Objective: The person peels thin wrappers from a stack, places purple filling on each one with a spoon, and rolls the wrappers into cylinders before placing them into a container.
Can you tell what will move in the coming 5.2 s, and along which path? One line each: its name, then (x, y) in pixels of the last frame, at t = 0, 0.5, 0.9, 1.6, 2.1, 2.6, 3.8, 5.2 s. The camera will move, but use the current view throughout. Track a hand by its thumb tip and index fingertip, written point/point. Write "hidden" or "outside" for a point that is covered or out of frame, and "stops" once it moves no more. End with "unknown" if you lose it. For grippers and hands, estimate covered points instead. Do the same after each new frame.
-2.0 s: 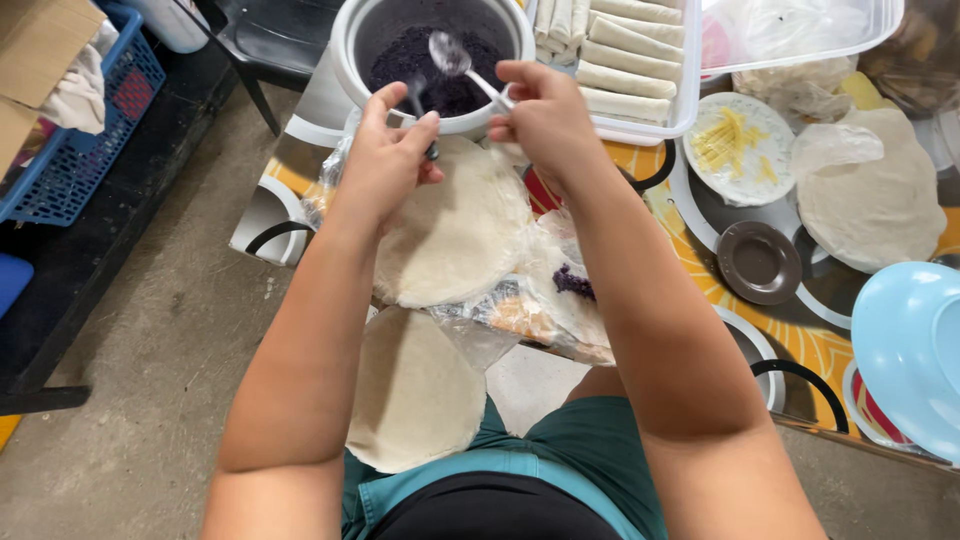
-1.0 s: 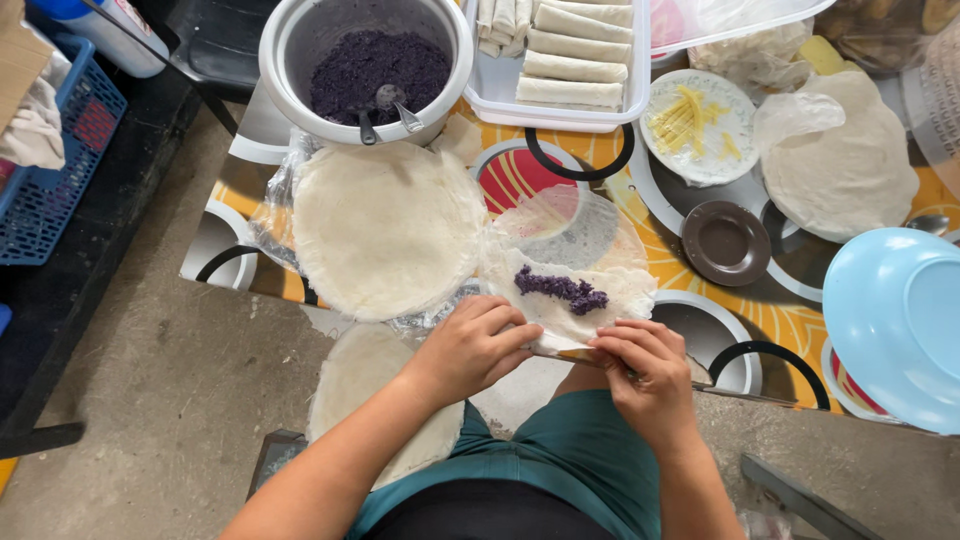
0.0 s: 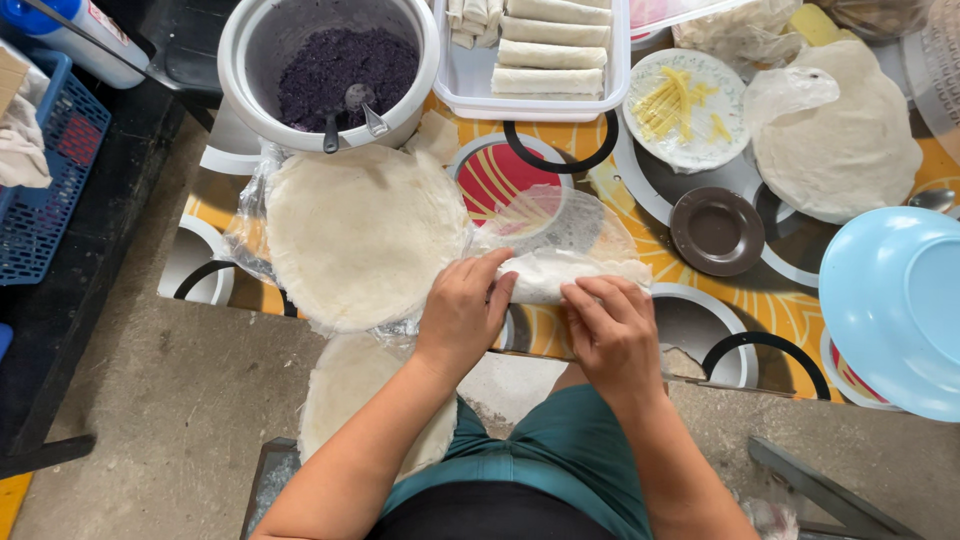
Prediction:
wrapper with purple filling: (555, 274) (552, 281) (548, 289) (524, 293) (489, 293) (486, 296) (565, 295) (562, 297)
left hand: (512, 278)/(509, 253) (526, 314)/(548, 278) (522, 317)/(548, 293) (477, 316)/(476, 296) (473, 318)/(469, 301) (470, 312)/(471, 302) (503, 320)/(514, 291) (525, 327)/(530, 283)
right hand: (568, 309)/(567, 285) (572, 307)/(561, 280) (576, 315)/(560, 294) (541, 316)/(532, 293) (504, 308)/(502, 280) (498, 318)/(497, 299) (624, 321)/(622, 307) (606, 322)/(604, 304)

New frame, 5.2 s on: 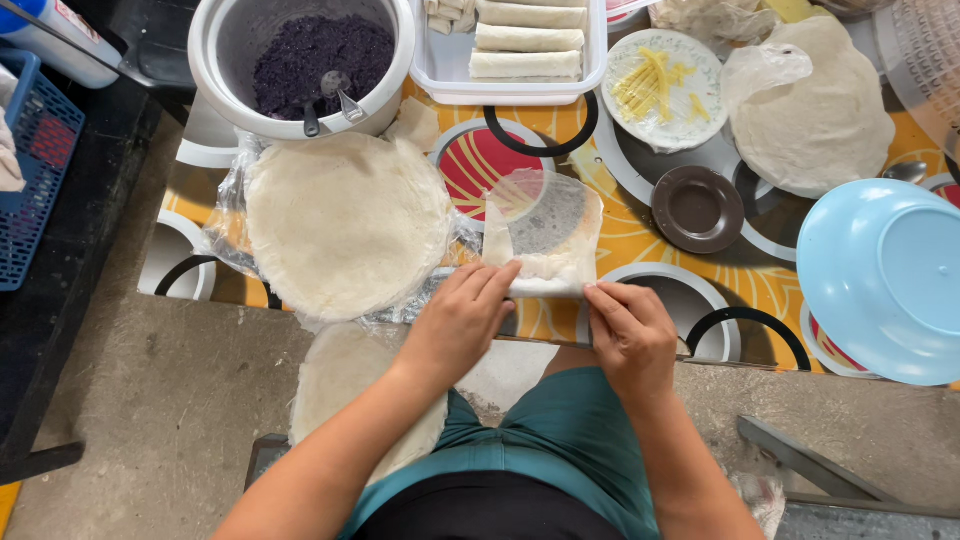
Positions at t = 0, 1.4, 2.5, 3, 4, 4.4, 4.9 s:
left hand: (513, 311)/(516, 267) (488, 278)/(519, 257) (491, 259)/(527, 232) (512, 287)/(525, 253) (496, 268)/(510, 248) (499, 288)/(528, 255) (566, 354)/(565, 289)
right hand: (593, 304)/(590, 286) (601, 282)/(568, 265) (596, 271)/(572, 247) (567, 283)/(553, 253) (580, 270)/(578, 264) (572, 290)/(576, 262) (638, 269)/(653, 236)

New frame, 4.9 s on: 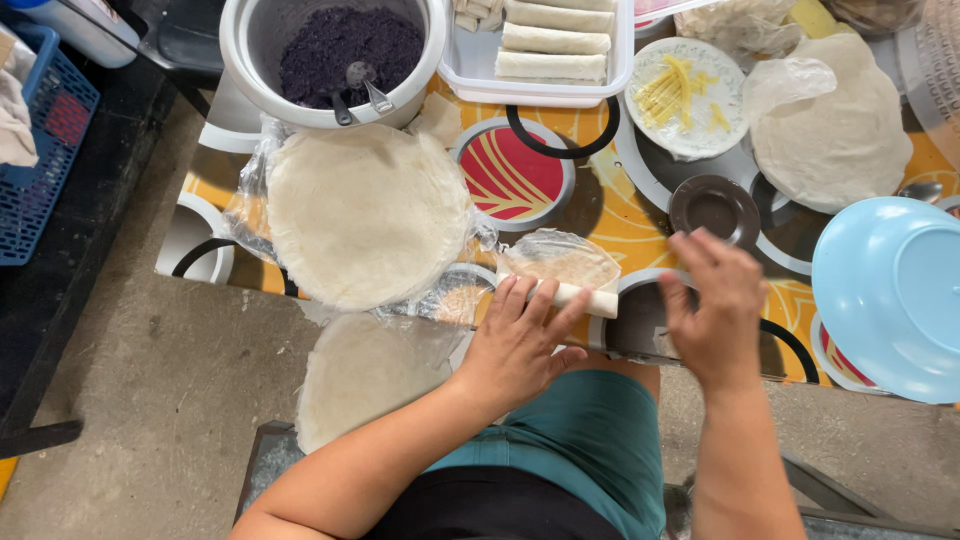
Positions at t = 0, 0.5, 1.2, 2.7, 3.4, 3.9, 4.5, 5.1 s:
left hand: (585, 356)/(588, 292) (588, 359)/(600, 299) (585, 354)/(598, 299) (569, 355)/(573, 297) (502, 317)/(542, 283) (507, 315)/(527, 288) stops
right hand: (659, 275)/(676, 243) (610, 322)/(611, 265) (652, 250)/(713, 199) (581, 290)/(578, 222) (579, 286)/(581, 227) (607, 280)/(622, 230) (590, 273)/(616, 210) (556, 306)/(565, 235)

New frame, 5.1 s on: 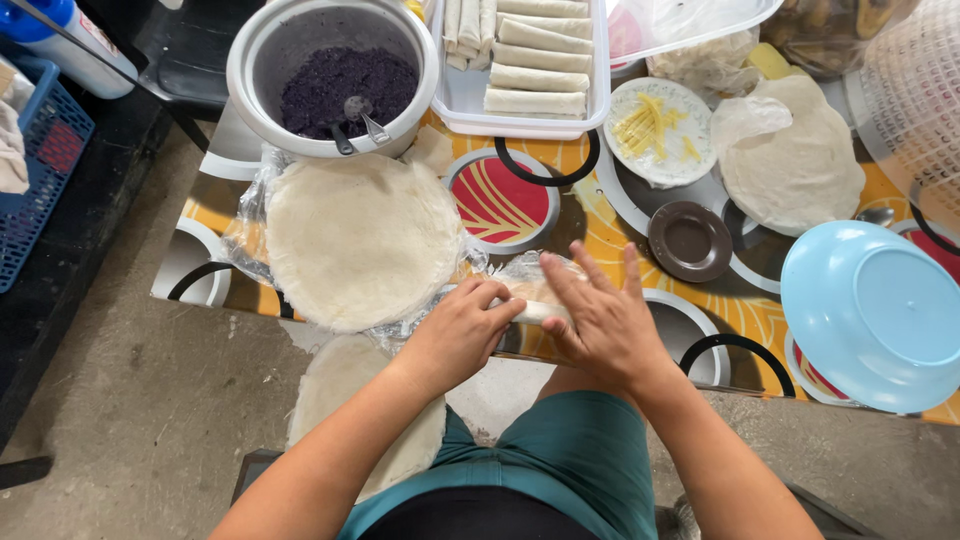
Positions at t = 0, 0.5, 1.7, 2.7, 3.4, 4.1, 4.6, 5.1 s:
wrapper with purple filling: (537, 307) (550, 299) (551, 272) (535, 5) outside outside outside outside
left hand: (502, 325)/(521, 300) (506, 300)/(512, 284) (512, 278)/(542, 264) (381, 274)/(377, 247) (386, 264)/(348, 212) (387, 265)/(351, 221) (380, 258)/(339, 203) (247, 315)/(245, 280)
right hand: (546, 315)/(553, 250) (590, 310)/(595, 299) (583, 283)/(566, 268) (568, 36)/(569, 9) outside outside outside (545, 40)/(533, 31)

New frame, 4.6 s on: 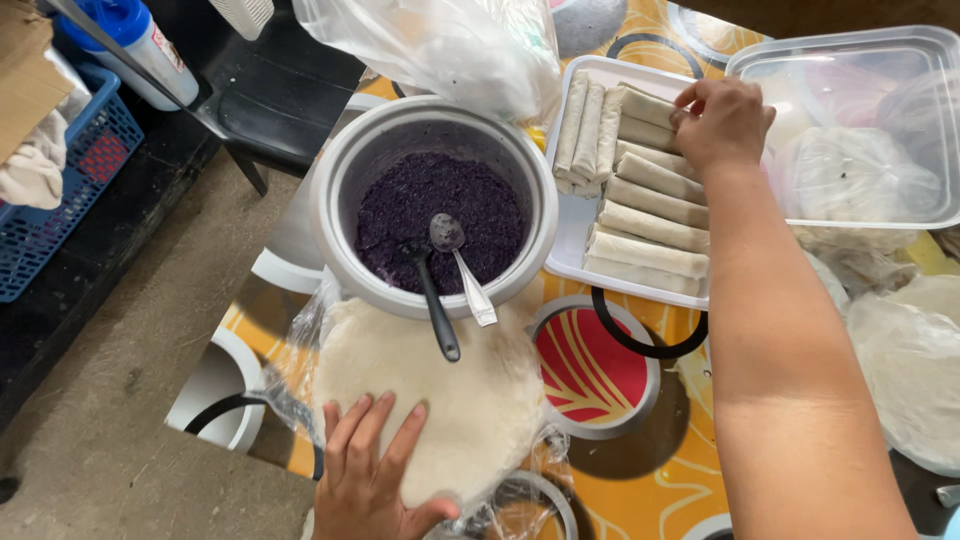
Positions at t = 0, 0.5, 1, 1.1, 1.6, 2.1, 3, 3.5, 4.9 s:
wrapper with purple filling: (650, 108) (673, 166) stops
thin round wrapper: outside outside outside outside outside outside (718, 508) outside outside
thin round wrapper: (432, 397) (432, 397) (432, 397) (432, 397) (432, 397) (432, 397) (432, 397) (432, 397) outside
left hand: (459, 513)/(421, 412) outside/(289, 525) outside outside outside outside outside outside outside
right hand: (682, 121)/(683, 113) (742, 319)/(734, 311) outside outside outside outside outside outside outside

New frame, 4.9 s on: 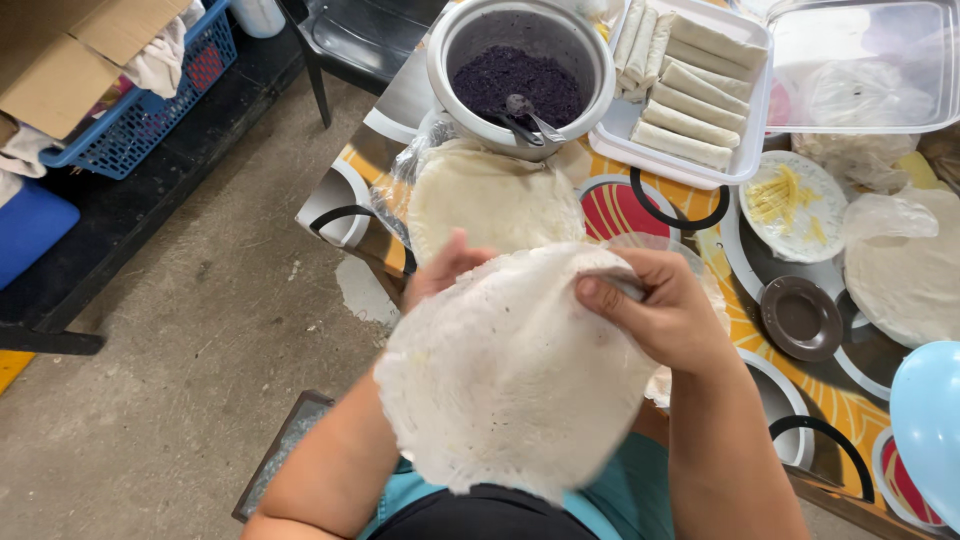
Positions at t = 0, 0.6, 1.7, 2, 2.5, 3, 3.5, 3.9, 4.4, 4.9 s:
metal spoon: (533, 117) (533, 117) (533, 117) (533, 117) (533, 117) (533, 117) (533, 117) (518, 107) (513, 84) (529, 73)
black plastic spoon: (519, 129) (519, 129) (519, 129) (519, 129) (519, 129) (519, 129) (519, 129) (504, 122) (444, 80) (476, 34)
thin round wrapper: (518, 368) (613, 426) (653, 491) (711, 404) (628, 405) (639, 350) (625, 344) stops
torn wrapper piece: hidden hidden (501, 449) (488, 231) stops
left hand: (462, 232)/(503, 253) (594, 433)/(622, 428) (596, 405)/(577, 439) (589, 271)/(581, 235) (626, 401)/(646, 376) (608, 314)/(601, 313) (612, 304)/(593, 280) (528, 129)/(511, 135) (421, 66)/(397, 79) (456, 70)/(438, 83)
right hand: (586, 293)/(577, 288) (700, 371)/(643, 357) (654, 487)/(650, 473) (804, 416)/(706, 346) (676, 404)/(669, 357) (717, 350)/(728, 330) (725, 311)/(775, 273) (523, 127)/(538, 122) (559, 79)/(561, 68) (564, 96)/(547, 84)

